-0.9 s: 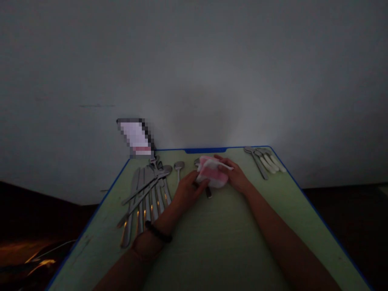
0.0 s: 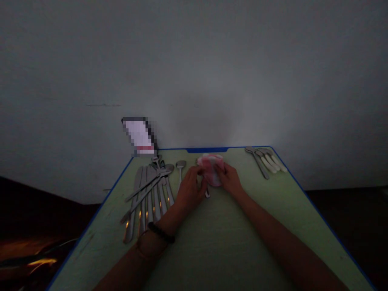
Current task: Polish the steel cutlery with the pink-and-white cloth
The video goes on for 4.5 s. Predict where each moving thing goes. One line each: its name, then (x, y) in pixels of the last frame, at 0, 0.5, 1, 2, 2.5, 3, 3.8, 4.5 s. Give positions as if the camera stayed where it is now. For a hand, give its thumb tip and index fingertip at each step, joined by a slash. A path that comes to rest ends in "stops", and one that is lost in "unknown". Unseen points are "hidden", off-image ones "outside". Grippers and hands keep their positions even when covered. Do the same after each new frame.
pink-and-white cloth: (211, 169) (220, 161) (235, 152) (213, 156) (218, 163) (218, 165) (225, 162) (223, 164)
steel spoon: (204, 180) (205, 173) (204, 171) (208, 175) (211, 180) (210, 180) (214, 180) (215, 179)
left hand: (205, 180)/(206, 170) (200, 185)/(204, 177) (205, 181)/(205, 182) (208, 180)/(211, 179) (209, 185)/(213, 183) (209, 183)/(214, 183) (213, 186)/(217, 189) (213, 185)/(218, 187)
right hand: (214, 170)/(210, 169) (226, 157)/(222, 156) (242, 151)/(237, 148) (220, 165)/(213, 158) (216, 165)/(217, 159) (224, 158)/(218, 164) (229, 155)/(223, 162) (224, 167)/(223, 161)

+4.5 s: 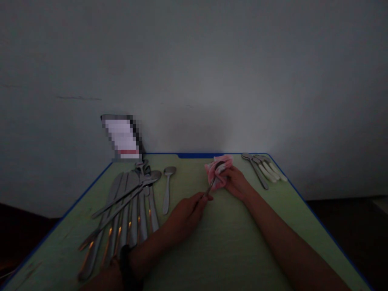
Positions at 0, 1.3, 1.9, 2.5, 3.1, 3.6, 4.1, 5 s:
pink-and-white cloth: (218, 171) (218, 172) (219, 172) (218, 173) (222, 171) (222, 172) (209, 180) (215, 174)
left hand: (207, 197)/(213, 200) (208, 200)/(212, 203) (209, 201)/(213, 205) (208, 201)/(211, 206) (207, 199)/(212, 206) (208, 201)/(211, 208) (206, 200)/(210, 202) (208, 206)/(202, 224)
right hand: (220, 175)/(219, 168) (218, 169)/(216, 167) (221, 164)/(217, 170) (217, 169)/(215, 171) (227, 159)/(218, 164) (227, 161)/(216, 172) (213, 167)/(206, 173) (214, 165)/(211, 170)

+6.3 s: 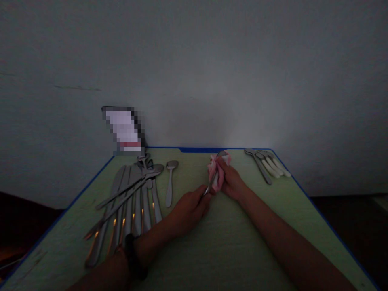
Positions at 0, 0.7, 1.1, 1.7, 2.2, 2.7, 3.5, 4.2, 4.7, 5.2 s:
left hand: (211, 196)/(212, 202) (211, 197)/(210, 205) (212, 197)/(210, 205) (212, 197)/(211, 204) (212, 197)/(211, 205) (212, 198)/(210, 205) (212, 198)/(211, 204) (213, 199)/(212, 204) (216, 204)/(214, 214) (215, 202)/(215, 212)

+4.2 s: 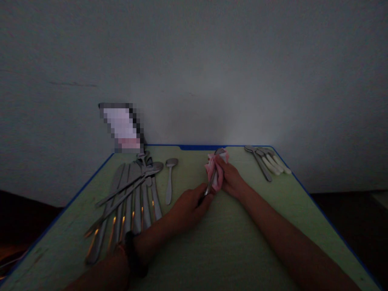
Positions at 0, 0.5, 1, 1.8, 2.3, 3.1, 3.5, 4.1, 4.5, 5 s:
pink-and-white cloth: (216, 169) (220, 168) (219, 169) (217, 170) (217, 171) (216, 171) (217, 170) (207, 167) (209, 171) (212, 170)
steel spoon: (210, 183) (214, 182) (216, 178) (214, 178) (214, 178) (213, 178) (214, 177) (206, 164) (208, 169) (209, 177)
left hand: (213, 196)/(212, 201) (216, 202)/(214, 211) (215, 199)/(215, 210) (213, 197)/(210, 208) (210, 197)/(210, 208) (211, 199)/(212, 206) (213, 195)/(211, 207) (205, 182)/(206, 195) (209, 187)/(205, 201) (207, 187)/(211, 198)
right hand: (216, 157)/(211, 159) (219, 155)/(214, 158) (219, 154)/(213, 157) (218, 155)/(213, 159) (217, 156)/(211, 159) (217, 156)/(210, 161) (218, 156)/(210, 160) (203, 173)/(198, 172) (208, 166)/(202, 167) (214, 163)/(205, 163)

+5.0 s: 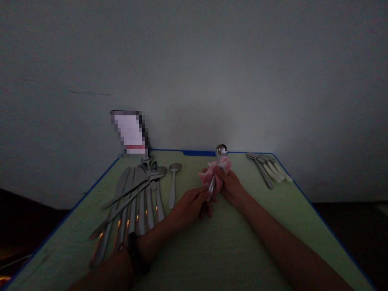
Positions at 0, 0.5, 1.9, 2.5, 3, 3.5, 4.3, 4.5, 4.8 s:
pink-and-white cloth: (215, 175) (214, 175) (225, 167) (219, 170) (221, 169) (219, 169) (217, 170) stops
steel spoon: (213, 182) (213, 183) (216, 189) (213, 191) (211, 189) (212, 192) stops
left hand: (210, 191)/(214, 203) (209, 196)/(215, 206) (213, 207)/(208, 222) (213, 205)/(207, 223) (213, 198)/(215, 177) (212, 201)/(216, 181) stops
right hand: (217, 168)/(209, 168) (216, 170)/(208, 170) (238, 158)/(230, 156) (219, 168)/(221, 163) (228, 166)/(224, 160) (231, 159)/(224, 158) (222, 170)/(221, 164) stops

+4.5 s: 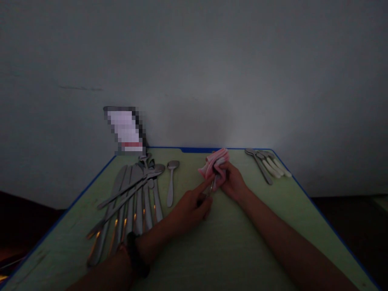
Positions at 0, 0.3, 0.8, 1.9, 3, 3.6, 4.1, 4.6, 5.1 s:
pink-and-white cloth: (215, 167) (213, 169) (214, 167) (211, 169) stops
steel spoon: (210, 190) (209, 191) (208, 192) (207, 196) stops
left hand: (211, 200)/(214, 179) (211, 201)/(214, 176) (211, 201)/(213, 175) (211, 202)/(207, 172) stops
right hand: (220, 167)/(219, 161) (218, 167)/(220, 164) (221, 164)/(214, 161) (216, 168)/(214, 165) (224, 160)/(217, 163) (212, 169)/(209, 167) (211, 172)/(209, 167) (211, 172)/(210, 168) (214, 169)/(210, 166)

